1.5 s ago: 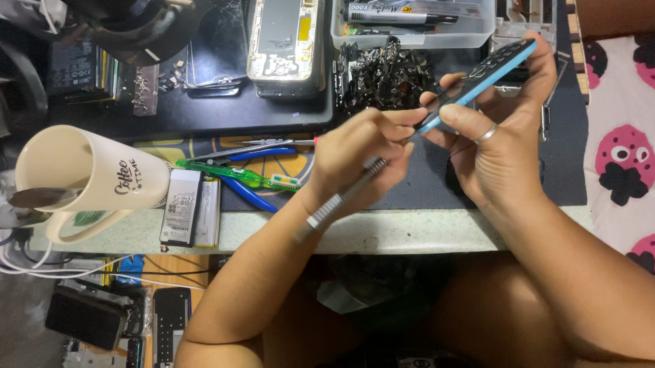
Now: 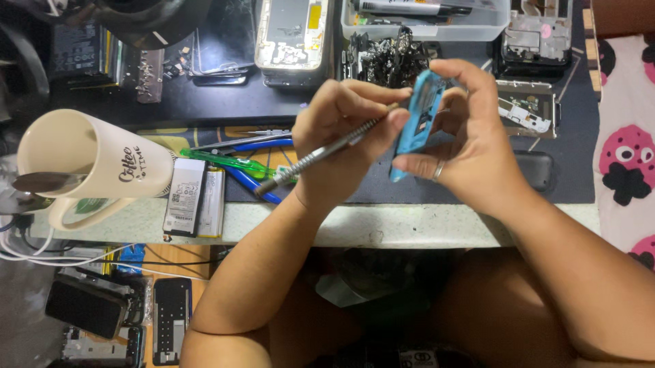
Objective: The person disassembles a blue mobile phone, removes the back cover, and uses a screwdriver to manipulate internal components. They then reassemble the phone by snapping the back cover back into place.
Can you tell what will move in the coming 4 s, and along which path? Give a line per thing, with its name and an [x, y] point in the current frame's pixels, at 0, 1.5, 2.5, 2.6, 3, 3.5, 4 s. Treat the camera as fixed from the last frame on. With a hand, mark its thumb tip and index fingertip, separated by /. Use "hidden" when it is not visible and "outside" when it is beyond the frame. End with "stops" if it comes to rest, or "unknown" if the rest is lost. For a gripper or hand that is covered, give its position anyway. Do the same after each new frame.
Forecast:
blue mobile phone: [419, 121] [449, 107] [429, 125] [426, 126] [432, 121] [430, 124] [429, 126]
silver metal precision screwdriver: [327, 150] [368, 189] [323, 123] [320, 123] [335, 151] [332, 158] [328, 158]
left hand: [398, 118]/[376, 116] [435, 143]/[405, 136] [405, 125]/[386, 113] [402, 123]/[369, 110] [407, 133]/[378, 121] [404, 133]/[375, 123] [401, 135]/[373, 126]
right hand: [399, 165]/[439, 69] [417, 139]/[434, 80] [399, 143]/[438, 90] [397, 143]/[437, 91] [398, 142]/[435, 94] [396, 144]/[438, 100] [395, 145]/[435, 102]

